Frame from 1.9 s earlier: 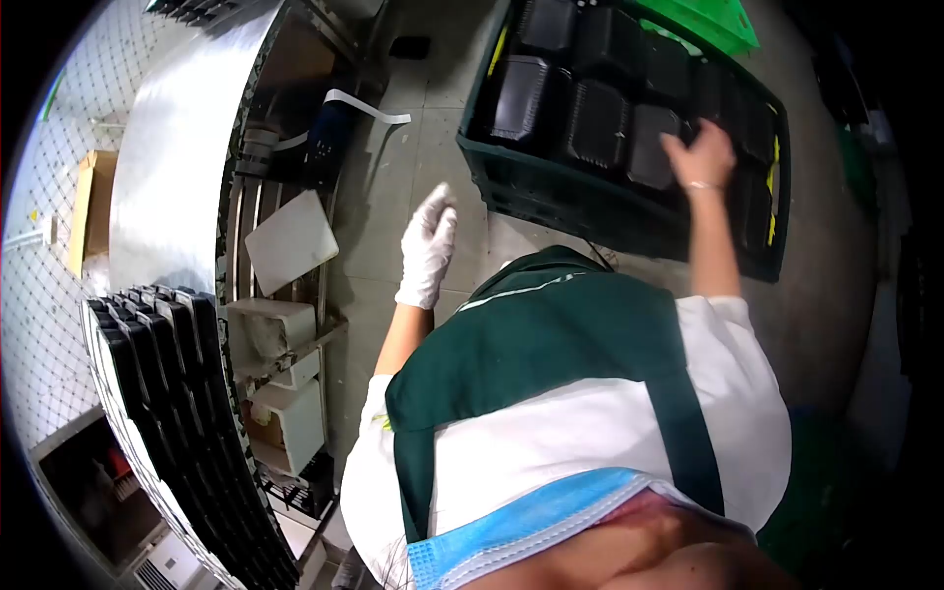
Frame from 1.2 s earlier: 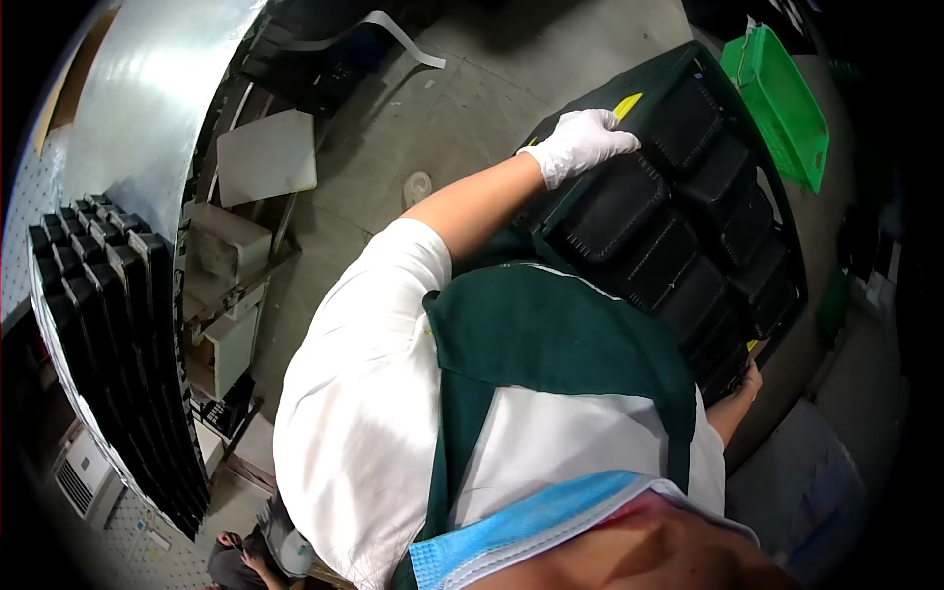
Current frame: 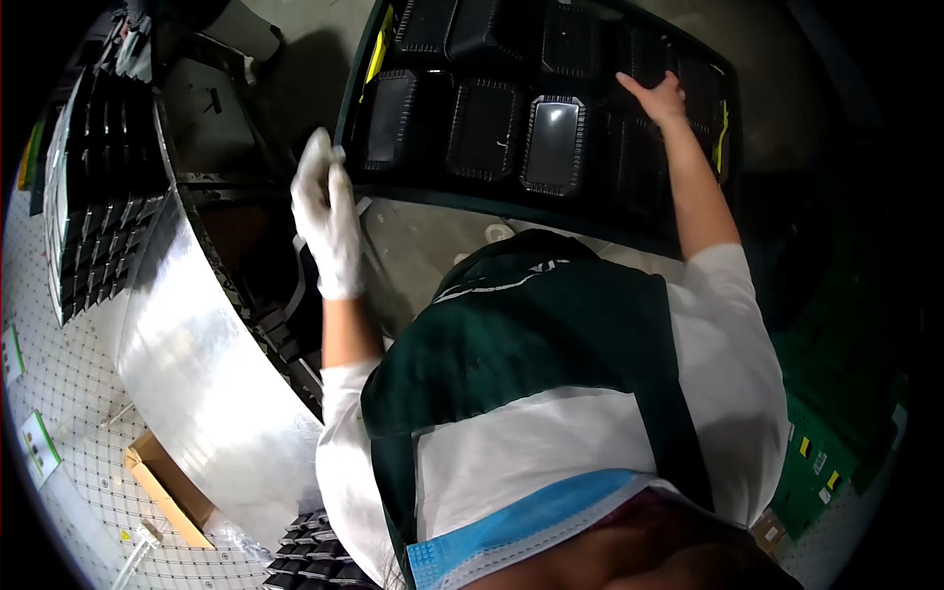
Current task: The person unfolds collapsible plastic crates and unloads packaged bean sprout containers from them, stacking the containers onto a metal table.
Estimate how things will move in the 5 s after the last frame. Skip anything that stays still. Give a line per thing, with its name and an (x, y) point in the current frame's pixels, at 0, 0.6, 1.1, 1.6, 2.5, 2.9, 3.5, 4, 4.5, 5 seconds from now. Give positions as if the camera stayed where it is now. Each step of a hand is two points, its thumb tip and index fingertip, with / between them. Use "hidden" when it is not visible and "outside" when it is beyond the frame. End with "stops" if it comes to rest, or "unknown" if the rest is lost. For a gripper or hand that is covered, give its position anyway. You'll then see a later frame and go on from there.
black tray of bean sprouts: (647, 66) (506, 120) (418, 205) (372, 460) (329, 425) (293, 472) (292, 499) stops
black tray of bean sprouts: hidden hidden hidden (372, 58) (309, 460) (278, 487) (275, 517) stops
black tray of bean sprouts: (553, 145) (553, 145) (553, 145) (553, 145) (553, 145) (553, 145) (553, 145) (553, 145) (604, 112) (619, 97)
left hand: (339, 163)/(322, 137) (481, 180)/(483, 186) (425, 250)/(432, 246) (396, 467)/(395, 459) (345, 436)/(339, 432) (292, 487)/(289, 479) (279, 489)/(275, 475) (303, 273)/(310, 263) (493, 104)/(497, 105) (485, 124)/(488, 124)
right hand: (622, 80)/(673, 72) (572, 74)/(558, 64) (489, 16)/outside outside (303, 434)/(279, 422) (262, 400)/(237, 388) (389, 289)/(390, 258) (586, 122)/(635, 84) (577, 143)/(594, 80) (591, 111)/(639, 59)

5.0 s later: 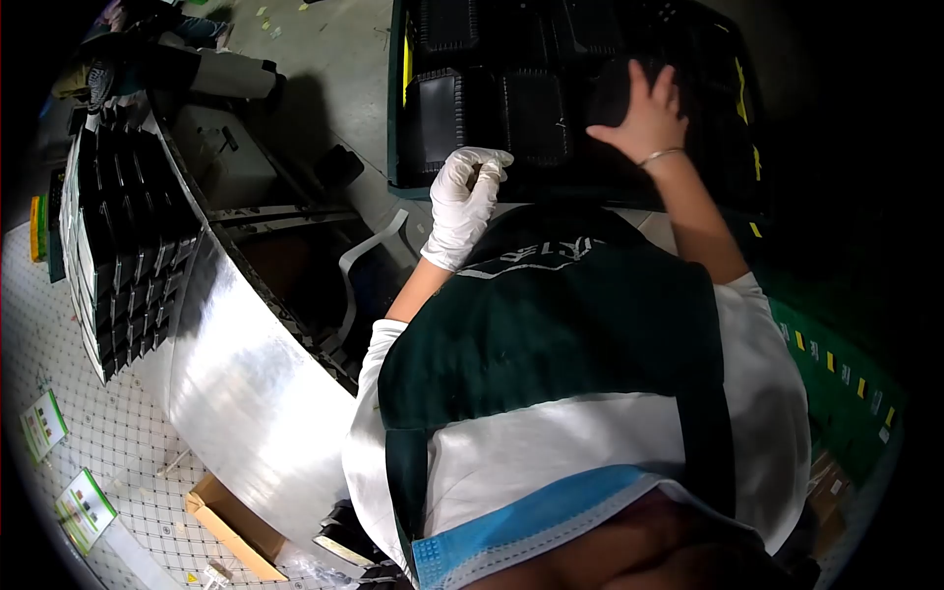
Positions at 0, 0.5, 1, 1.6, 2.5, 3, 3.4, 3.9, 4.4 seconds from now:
black tray of bean sprouts: (622, 106) (546, 105) (543, 87) (546, 110) (285, 519) (339, 568) (333, 572) hidden hidden
black tray of bean sprouts: (683, 125) (683, 125) (683, 125) (630, 42) (270, 520) (343, 584) (328, 588) hidden hidden
black tray of bean sprouts: (590, 25) (590, 25) hidden hidden hidden hidden hidden (581, 39) (520, 118)
left hand: (493, 168)/(496, 167) (465, 92)/(511, 84) (498, 100)/(487, 84) (523, 133)/(536, 138) (289, 483)/(282, 475) (346, 573)/(343, 568) (334, 567)/(333, 558) (231, 353)/(242, 341) (478, 133)/(495, 121)
right hand: (597, 126)/(635, 61) (591, 161)/(573, 116) (640, 91)/(662, 64) (638, 94)/(731, 54) (368, 332)/(292, 307) (296, 372)/(252, 353) (280, 323)/(243, 290) (559, 35)/(610, 18) (581, 80)/(560, 73)

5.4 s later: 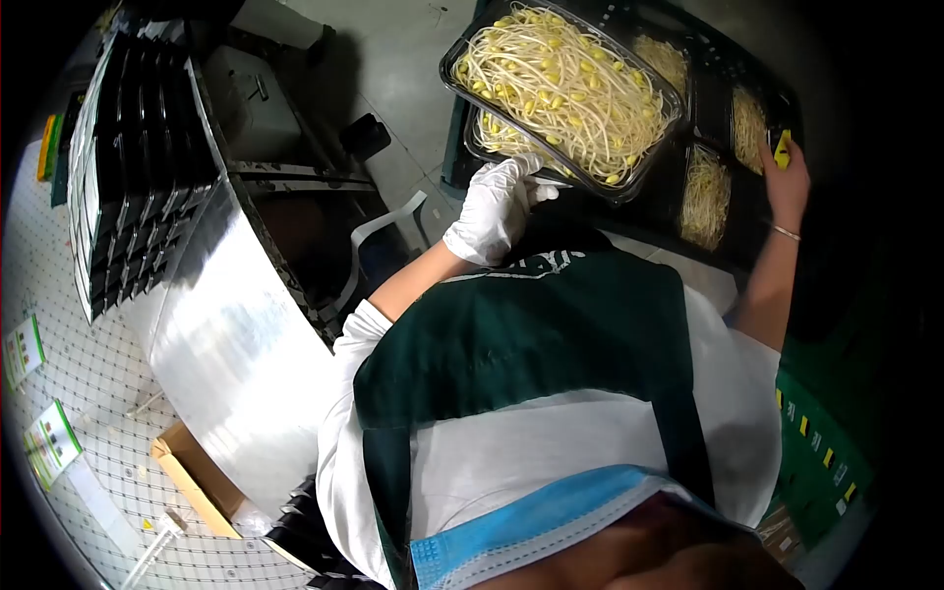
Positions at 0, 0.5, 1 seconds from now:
black tray of bean sprouts: (531, 145) (473, 182) (428, 207)
black tray of bean sprouts: (563, 94) (491, 133) (426, 171)
black tray of bean sprouts: hidden (751, 219) outside
left hand: (532, 158)/(542, 148) (449, 205)/(453, 181) (426, 242)/(421, 224)
right hand: (762, 138)/(785, 137) (743, 187)/(788, 186) outside

